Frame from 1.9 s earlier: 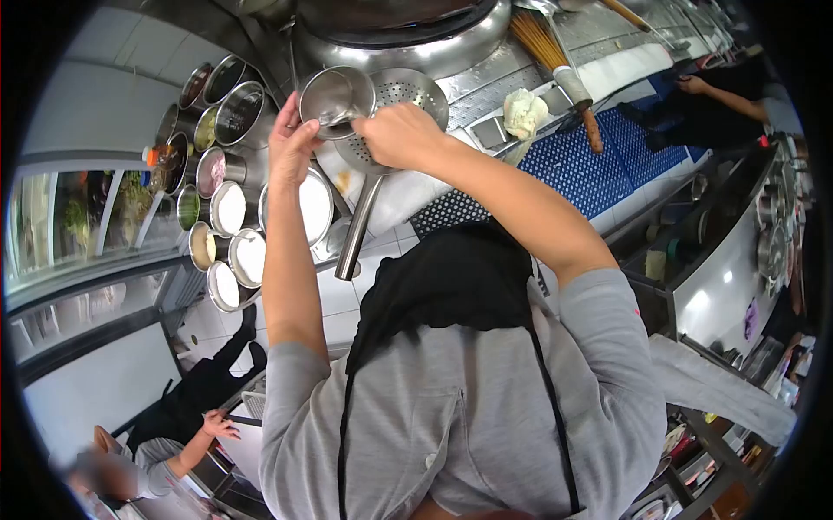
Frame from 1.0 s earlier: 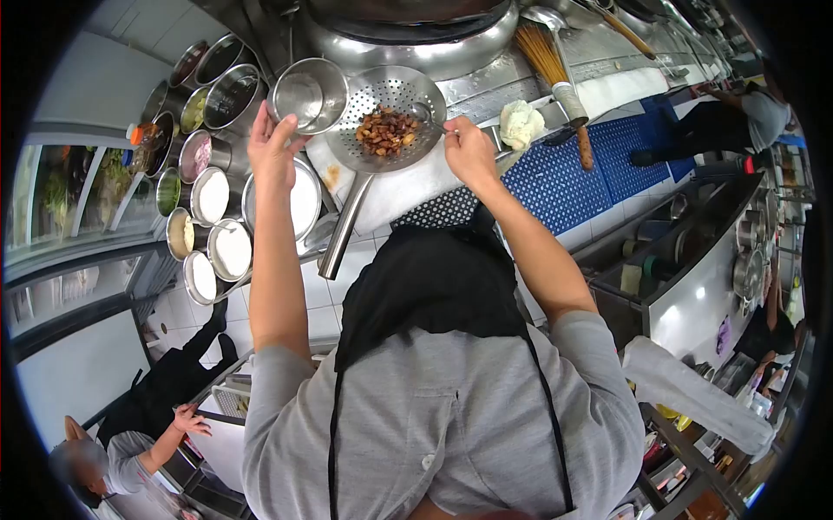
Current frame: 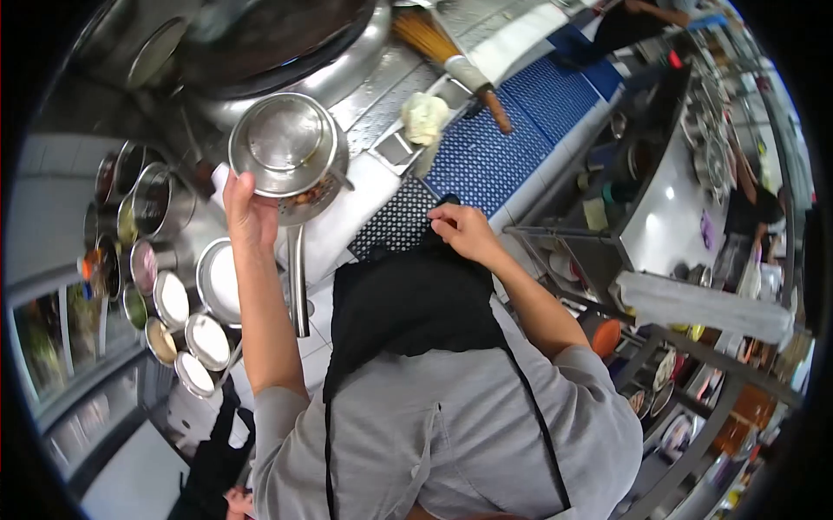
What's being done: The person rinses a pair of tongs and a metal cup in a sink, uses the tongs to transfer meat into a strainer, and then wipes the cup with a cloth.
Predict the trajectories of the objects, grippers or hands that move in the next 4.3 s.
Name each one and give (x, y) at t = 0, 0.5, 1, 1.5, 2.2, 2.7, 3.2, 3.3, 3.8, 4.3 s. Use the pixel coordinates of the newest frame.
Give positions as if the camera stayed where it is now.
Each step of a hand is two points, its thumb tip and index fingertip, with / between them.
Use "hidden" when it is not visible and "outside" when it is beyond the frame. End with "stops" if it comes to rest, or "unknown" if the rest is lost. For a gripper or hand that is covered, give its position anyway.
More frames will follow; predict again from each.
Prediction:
stainless steel cup: (284, 144) (536, 152) (626, 134) (680, 145) (731, 175) (722, 170) (719, 172) (722, 172) (725, 156) (725, 152)
white paper towel: hidden hidden hidden hidden hidden hidden hidden hidden (751, 170) (714, 149)
left hand: (248, 174)/(254, 144) (529, 126)/(522, 122) (620, 111)/(609, 124) (680, 124)/(670, 134) (735, 156)/(726, 171) (726, 151)/(716, 165) (722, 151)/(713, 164) (723, 150)/(716, 164) (726, 136)/(723, 153) (724, 131)/(721, 147)
right hand: (436, 223)/(435, 216) (545, 194)/(553, 173) (632, 163)/(642, 149) (687, 167)/(691, 167) unknown

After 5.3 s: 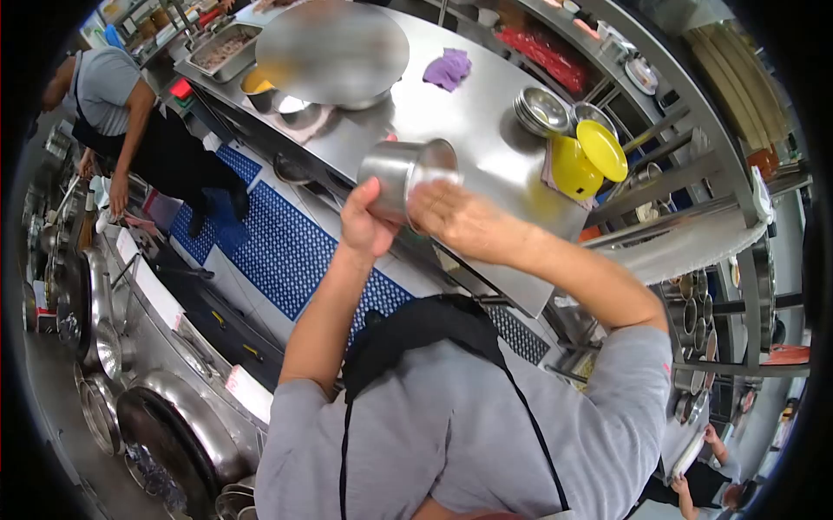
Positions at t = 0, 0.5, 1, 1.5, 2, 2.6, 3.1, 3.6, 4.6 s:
stainless steel cup: (406, 179) (409, 195) (416, 188) (400, 191) (411, 193) (410, 195) (407, 203) (429, 208) (543, 280)
white paper towel: (440, 179) (409, 156) (423, 188) (440, 190) (415, 200) (415, 184) (409, 202) (422, 209) (545, 288)
left hand: (368, 178)/(394, 143) (364, 180)/(407, 168) (384, 179)/(414, 164) (362, 181)/(396, 168) (371, 185)/(408, 172) (376, 190)/(406, 172) (377, 192)/(404, 166) (396, 183)/(418, 172) (535, 284)/(520, 238)
right hand: (443, 231)/(422, 206) (446, 203)/(421, 181) (434, 220)/(439, 219) (452, 164)/(436, 163) (428, 204)/(423, 196) (424, 212)/(418, 202) (427, 239)/(416, 236) (423, 254)/(421, 242) (567, 311)/(562, 300)

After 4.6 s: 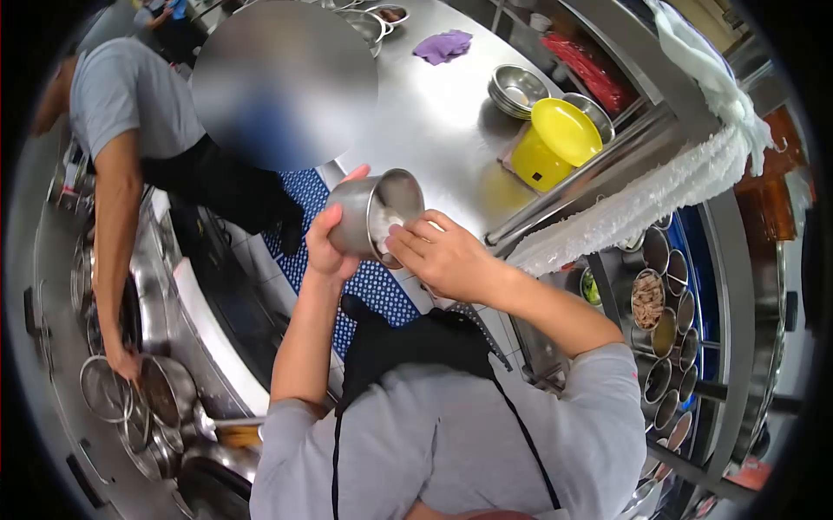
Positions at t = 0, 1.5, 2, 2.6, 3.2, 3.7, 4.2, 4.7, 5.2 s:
stainless steel cup: (375, 216) (364, 392) (352, 397) (392, 396) (387, 415) (385, 394) (347, 421) (342, 490) outside
white paper towel: (388, 231) hidden (428, 405) (395, 430) (399, 433) (403, 435) (366, 430) (349, 474) outside
left hand: (335, 203)/(368, 170) (332, 402)/(342, 346) (306, 411)/(332, 378) (348, 405)/(381, 379) (357, 435)/(367, 376) (334, 395)/(370, 376) (342, 441)/(312, 409) (359, 501)/(316, 498) outside
right hand: (406, 266)/(396, 247) (385, 397)/(383, 395) (443, 404)/(424, 391) (413, 431)/(399, 429) (414, 442)/(417, 438) (420, 436)/(414, 437) (372, 431)/(370, 423) (353, 479)/(349, 476) outside

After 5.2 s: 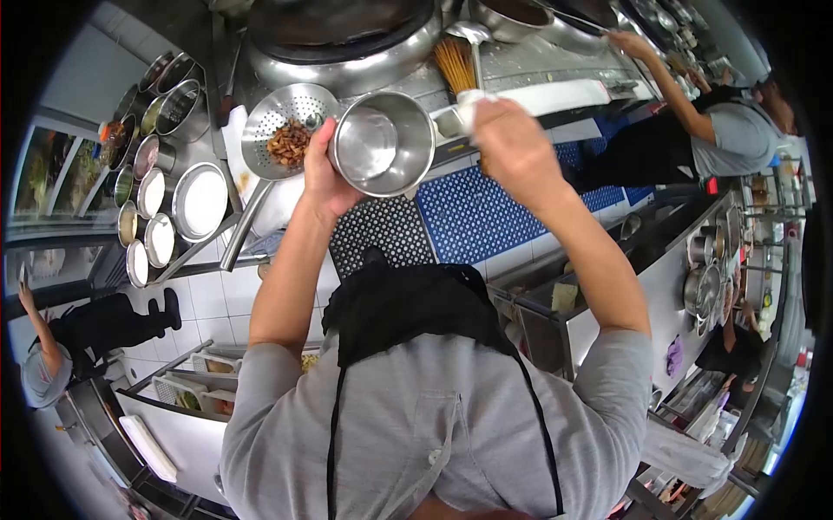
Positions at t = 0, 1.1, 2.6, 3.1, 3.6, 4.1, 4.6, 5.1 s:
stainless steel cup: (381, 144) outside (366, 123) (442, 179) (439, 206) (411, 214) (366, 213) (360, 201)
white paper towel: (474, 108) outside hidden hidden hidden hidden hidden hidden
left hand: (331, 116)/(380, 116) outside (319, 117)/(372, 103) (404, 148)/(450, 152) (397, 176)/(423, 179) (377, 206)/(387, 186) (322, 205)/(349, 198) (309, 178)/(341, 174)
right hand: (480, 145)/(476, 131) outside (428, 132)/(429, 113) (483, 191)/(484, 186) (475, 211)/(477, 211) (447, 218)/(449, 215) (421, 202)/(409, 209) (428, 159)/(410, 193)

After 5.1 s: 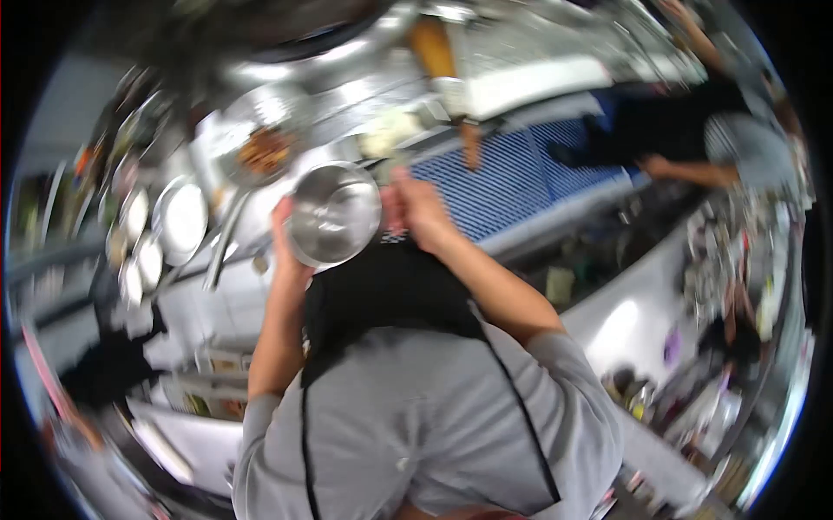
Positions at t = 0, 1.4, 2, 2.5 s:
stainless steel cup: (333, 214) (446, 245) (491, 243) (573, 204)
left hand: (278, 197)/(312, 186) (422, 234)/(440, 204) (473, 229)/(482, 208) (568, 195)/(560, 182)
right hand: (402, 166)/(385, 203) (497, 245)/(481, 249) (538, 239)/(521, 246) (614, 229)/(609, 226)

